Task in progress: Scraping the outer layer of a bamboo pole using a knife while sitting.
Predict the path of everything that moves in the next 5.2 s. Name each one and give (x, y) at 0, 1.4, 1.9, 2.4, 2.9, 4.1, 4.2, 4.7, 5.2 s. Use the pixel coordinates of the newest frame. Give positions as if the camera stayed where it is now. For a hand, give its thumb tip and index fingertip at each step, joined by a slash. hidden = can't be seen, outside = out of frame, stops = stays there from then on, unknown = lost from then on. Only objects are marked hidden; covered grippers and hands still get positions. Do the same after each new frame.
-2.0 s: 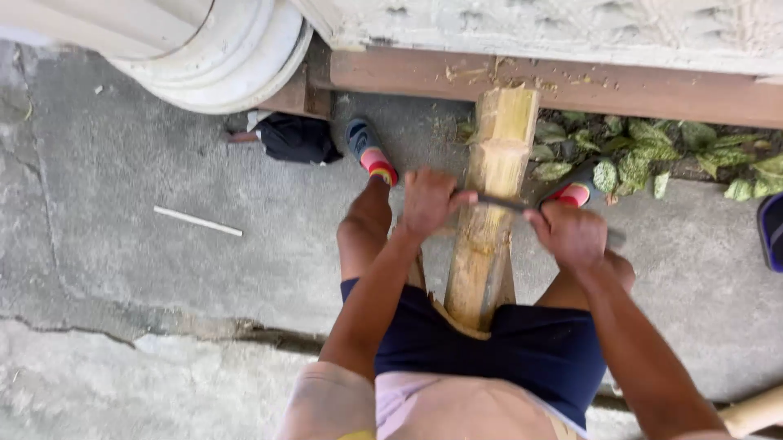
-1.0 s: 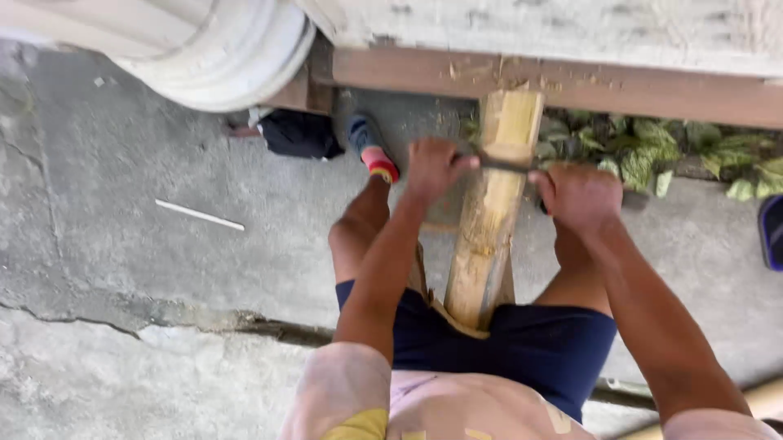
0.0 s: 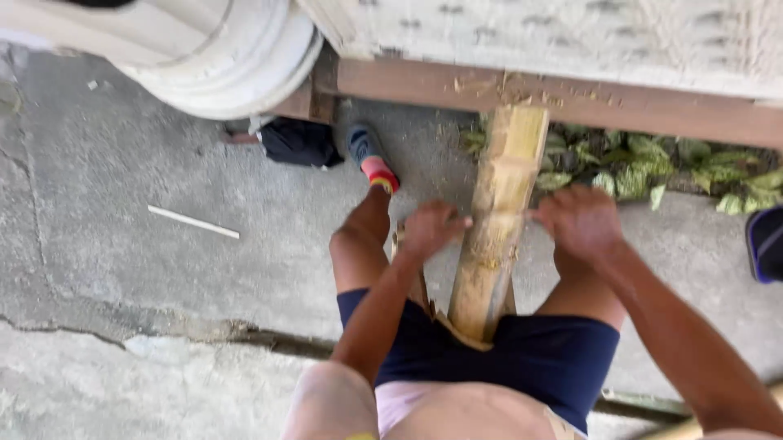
long knife with black handle: (514, 219) (511, 204) (512, 147) (517, 184) (533, 171) (516, 228) (527, 201) (515, 259) (497, 201)
split bamboo pole: (497, 227) (497, 227) (497, 227) (497, 227) (497, 227) (497, 227) (497, 227) (497, 227) (501, 251)
left hand: (469, 229)/(449, 229) (454, 229)/(451, 223) (450, 207)/(443, 207) (454, 205)/(447, 204) (472, 167)/(452, 164) (480, 227)/(458, 221) (493, 198)/(469, 192) (478, 247)/(463, 237) (514, 259)/(467, 217)
right hand: (535, 225)/(556, 225) (542, 169)/(552, 179) (554, 146)/(560, 155) (567, 159)/(571, 172) (547, 194)/(570, 179) (520, 234)/(541, 244) (533, 205)/(549, 218) (528, 272)/(540, 252) (522, 254)/(532, 253)

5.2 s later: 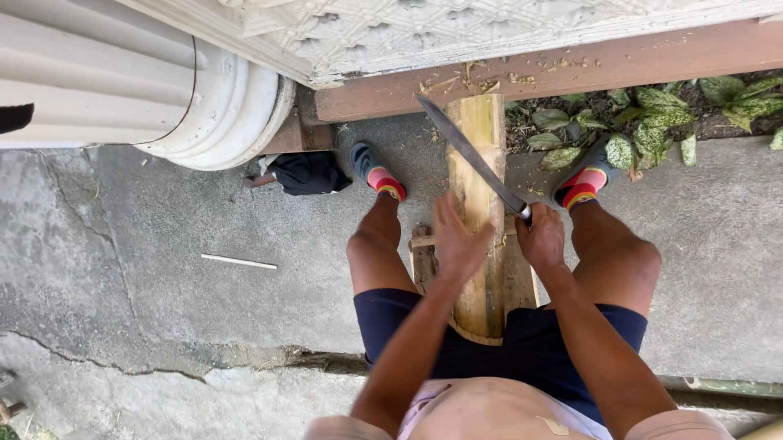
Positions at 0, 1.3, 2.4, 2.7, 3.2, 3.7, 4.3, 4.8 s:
long knife with black handle: (483, 169) (492, 129) (495, 182) (492, 194) (494, 127) (490, 203) (490, 182) (489, 171)
left hand: (495, 223)/(443, 190) (483, 199)/(445, 189) (423, 180)/(415, 175) (418, 202)/(414, 193) (412, 130)/(410, 120) (412, 207)/(408, 200) (410, 183)/(408, 179) (408, 167)/(406, 163)
right hand: (518, 218)/(530, 215) (494, 197)/(510, 198) (539, 168)/(559, 186) (545, 182)/(557, 195) (537, 128)/(558, 129) (536, 182)/(553, 199) (522, 163)/(554, 180) (526, 155)/(548, 169)

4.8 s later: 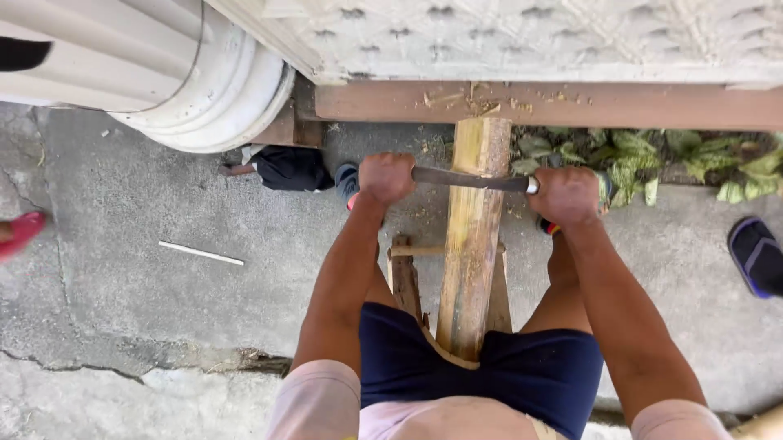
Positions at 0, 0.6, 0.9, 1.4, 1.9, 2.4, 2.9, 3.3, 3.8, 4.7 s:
long knife with black handle: (489, 183) (489, 164) (490, 180) (488, 191) (490, 150) (484, 255) (486, 198) (486, 195) (483, 247) (491, 177)
left hand: (409, 171)/(407, 166) (410, 158)/(408, 157) (412, 172)/(407, 170) (409, 182)/(408, 178) (411, 145)/(408, 141) (407, 240)/(405, 238) (410, 191)/(407, 189) (412, 181)/(399, 187) (414, 239)/(408, 233) (412, 171)/(410, 168)
right hand: (527, 173)/(545, 188) (540, 159)/(561, 172) (543, 167)/(555, 189) (533, 179)/(552, 202) (535, 146)/(550, 155) (525, 243)/(539, 256) (532, 189)/(546, 207) (538, 190)/(554, 203) (530, 236)/(543, 252) (533, 162)/(559, 185)

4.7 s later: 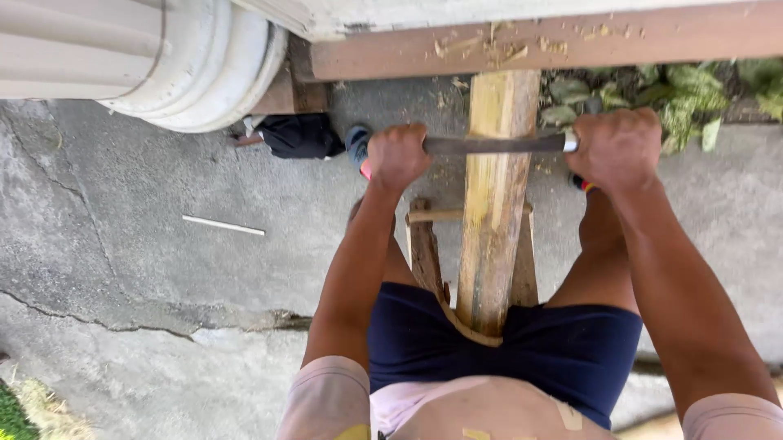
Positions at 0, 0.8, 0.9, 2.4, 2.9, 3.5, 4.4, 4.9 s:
long knife with black handle: (511, 145) (508, 138) (506, 182) (513, 124) (511, 145) (509, 111) (505, 201) (509, 125)
left hand: (420, 144)/(417, 141) (423, 133)/(412, 134) (420, 180)/(415, 175) (423, 122)/(416, 118) (420, 140)/(416, 143) (418, 118)/(415, 116) (422, 190)/(418, 189) (413, 124)/(412, 124)
right hand: (563, 125)/(595, 152) (573, 112)/(590, 142) (571, 163)/(582, 185) (571, 120)/(594, 135) (577, 126)/(595, 149) (569, 95)/(597, 112) (559, 189)/(578, 207) (573, 104)/(594, 131)

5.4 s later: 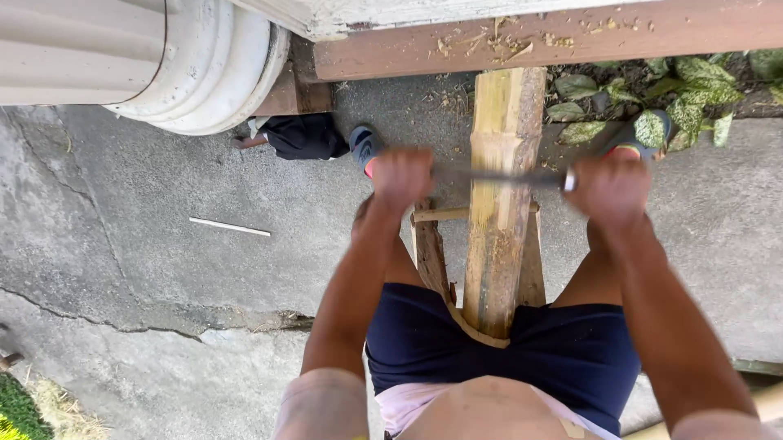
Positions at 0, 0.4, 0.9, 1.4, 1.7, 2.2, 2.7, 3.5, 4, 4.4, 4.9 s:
long knife with black handle: (514, 178) (509, 160) (512, 155) (505, 245) (518, 103) (511, 235) (508, 160) (507, 163) (510, 174) (509, 232) (514, 108)
left hand: (425, 167)/(420, 169) (422, 156)/(419, 153) (417, 146)/(415, 144) (426, 236)/(421, 233) (418, 107)/(415, 106) (428, 224)/(427, 221) (419, 154)/(418, 150) (422, 155)/(419, 147) (421, 168)/(419, 167) (430, 225)/(426, 222) (421, 101)/(418, 99)
right hand: (568, 160)/(589, 184) (559, 147)/(585, 168) (560, 138)/(586, 164) (558, 236)/(567, 247) (571, 101)/(596, 114) (562, 219)/(575, 235) (568, 149)/(579, 165) (566, 160)/(574, 170) (560, 163)/(577, 176) (557, 226)/(569, 234) (572, 95)/(590, 115)

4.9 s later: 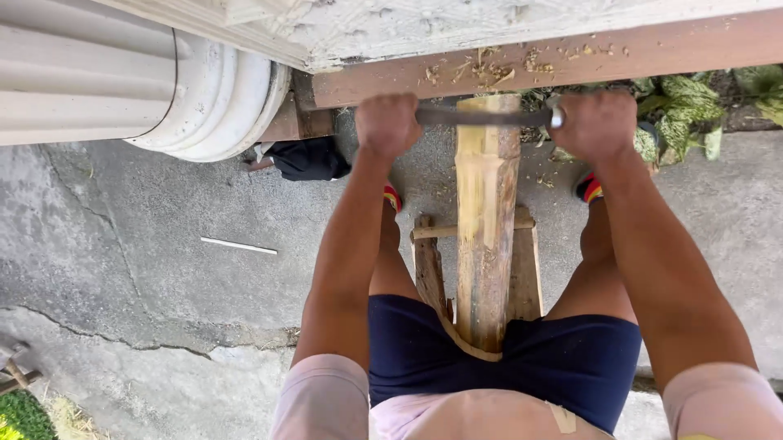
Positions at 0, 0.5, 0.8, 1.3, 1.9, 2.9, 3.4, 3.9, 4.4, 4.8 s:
long knife with black handle: (499, 119) (502, 196) (492, 112) (504, 225) (511, 241) (501, 155) (501, 109) (496, 123) (496, 123) (503, 146)
left hand: (409, 117)/(406, 115) (417, 195)/(415, 195) (405, 124)/(403, 118) (422, 219)/(420, 218) (429, 229)/(424, 226) (415, 154)/(408, 160) (453, 125)/(426, 119) (461, 133)/(432, 136) (461, 128)/(433, 130) (461, 140)/(437, 141)
right hand: (555, 103)/(575, 122) (561, 175)/(574, 193) (548, 100)/(570, 122) (562, 211)/(577, 228) (562, 220)/(584, 238) (567, 131)/(587, 156) (515, 121)/(534, 125) (504, 133)/(541, 140) (501, 130)/(542, 142) (511, 154)/(549, 169)

